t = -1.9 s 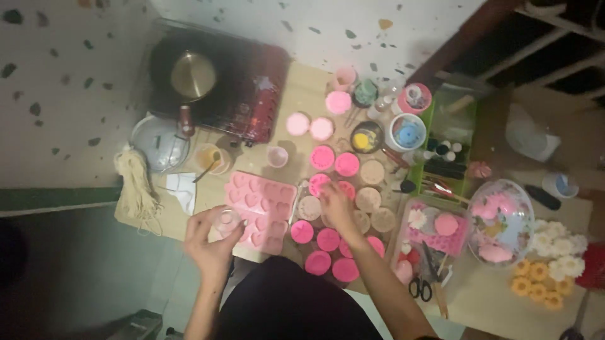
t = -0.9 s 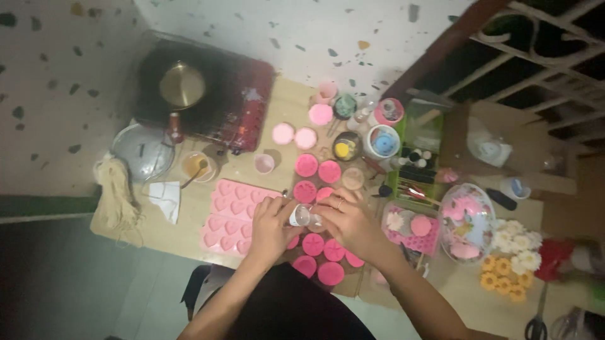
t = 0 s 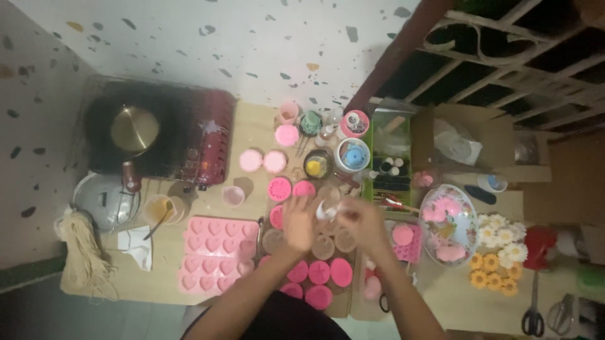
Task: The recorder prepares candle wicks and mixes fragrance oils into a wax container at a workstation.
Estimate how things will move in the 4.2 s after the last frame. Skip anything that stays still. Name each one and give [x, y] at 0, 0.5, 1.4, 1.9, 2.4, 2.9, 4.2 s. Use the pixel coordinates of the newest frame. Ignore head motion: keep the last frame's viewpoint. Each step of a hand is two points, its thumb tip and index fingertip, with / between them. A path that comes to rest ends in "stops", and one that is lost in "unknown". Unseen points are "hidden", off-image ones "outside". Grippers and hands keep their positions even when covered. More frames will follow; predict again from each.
small clear bottle with white label: [325, 211] [349, 122] [344, 119] stops
thin metal stirring spoon: [158, 222] [158, 222] [158, 222] [161, 204] [144, 214] [146, 211] [136, 213]
left hand: [323, 220]/[321, 197] [241, 275]/[237, 264] [138, 259]/[127, 249] [149, 219]/[146, 193] [154, 225]/[152, 198] stops
right hand: [340, 213]/[342, 205] [349, 122]/[358, 119] [217, 228]/[210, 207] [170, 202]/[176, 195] [156, 210]/[158, 202] [158, 210]/[161, 202] [145, 208]/[151, 199]

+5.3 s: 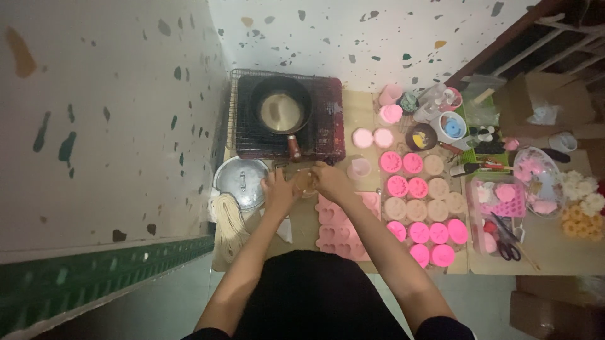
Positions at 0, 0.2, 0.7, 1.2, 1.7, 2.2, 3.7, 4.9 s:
left hand: [301, 193]/[298, 173] [301, 192]/[300, 174] [301, 193]/[297, 176] [301, 193]/[298, 171] [300, 192]/[298, 171] [301, 192]/[299, 172] [320, 189]/[302, 176] [318, 221]/[314, 214]

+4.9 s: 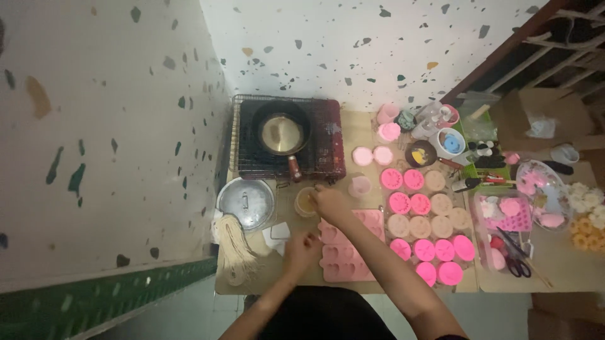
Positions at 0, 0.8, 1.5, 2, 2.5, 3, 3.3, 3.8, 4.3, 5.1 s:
thin metal stirring spoon: [311, 197] [310, 204] [310, 210] [309, 207] [309, 208] [308, 206] [309, 207] [308, 207] [310, 205] [309, 202]
left hand: [318, 240]/[313, 233] [299, 211]/[297, 196] stops
right hand: [309, 200]/[312, 197] [309, 212]/[306, 203] [312, 223]/[309, 214] [311, 220]/[308, 210] [312, 226]/[305, 214] [311, 220]/[306, 212] [310, 222]/[303, 210] [313, 224]/[307, 215] [316, 223]/[312, 215] [313, 206]/[311, 203]

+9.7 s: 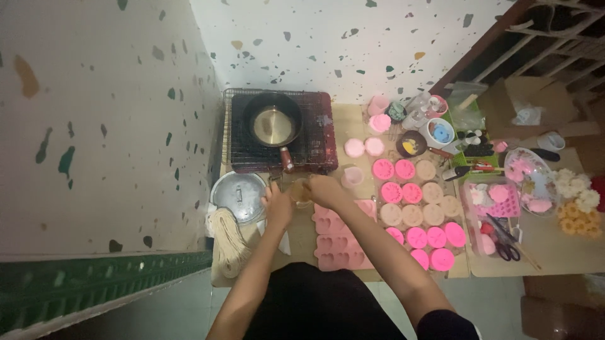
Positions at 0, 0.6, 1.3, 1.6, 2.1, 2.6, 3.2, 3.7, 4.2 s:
translucent plastic cup of yellow wax: [300, 193] [300, 193] [301, 193] [301, 193] [303, 194] [307, 189] [323, 189] [368, 190] [438, 188]
thin metal stirring spoon: [303, 188] [300, 188] [301, 191] [301, 187] [302, 191] [311, 186] [324, 192] [377, 199] [455, 188]
left hand: [292, 202]/[291, 192] [292, 200]/[291, 190] [295, 213]/[289, 199] [312, 242]/[310, 229] [315, 219]/[294, 197] [322, 202]/[305, 186] [329, 205]/[311, 188] [369, 213]/[350, 184] [422, 215]/[406, 175]
right hand: [305, 189]/[307, 187] [305, 186]/[303, 182] [306, 187]/[305, 183] [306, 186]/[305, 180] [308, 189]/[307, 184] [316, 193]/[311, 184] [335, 193]/[333, 189] [390, 204]/[384, 192] [467, 202]/[464, 189]

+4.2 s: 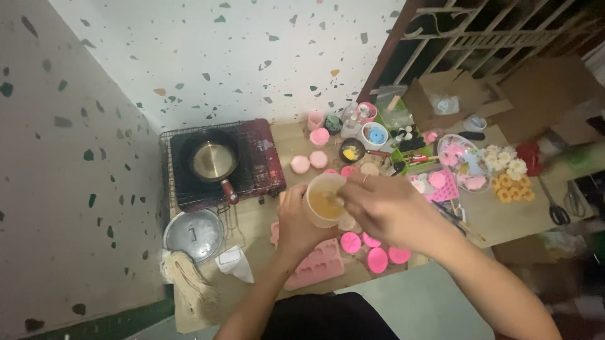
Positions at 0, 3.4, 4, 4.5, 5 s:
translucent plastic cup of yellow wax: [327, 199] [445, 225] [367, 181] [356, 181] [342, 182]
thin metal stirring spoon: [332, 198] [427, 258] [377, 190] [369, 188] [355, 186]
left hand: [339, 223]/[315, 190] [426, 262]/[379, 199] [366, 213]/[343, 169] [357, 212]/[334, 174] [347, 211]/[319, 173]
right hand: [345, 208]/[339, 197] [483, 278]/[457, 263] [396, 187]/[391, 177] [381, 190]/[375, 179] [367, 185]/[363, 175]

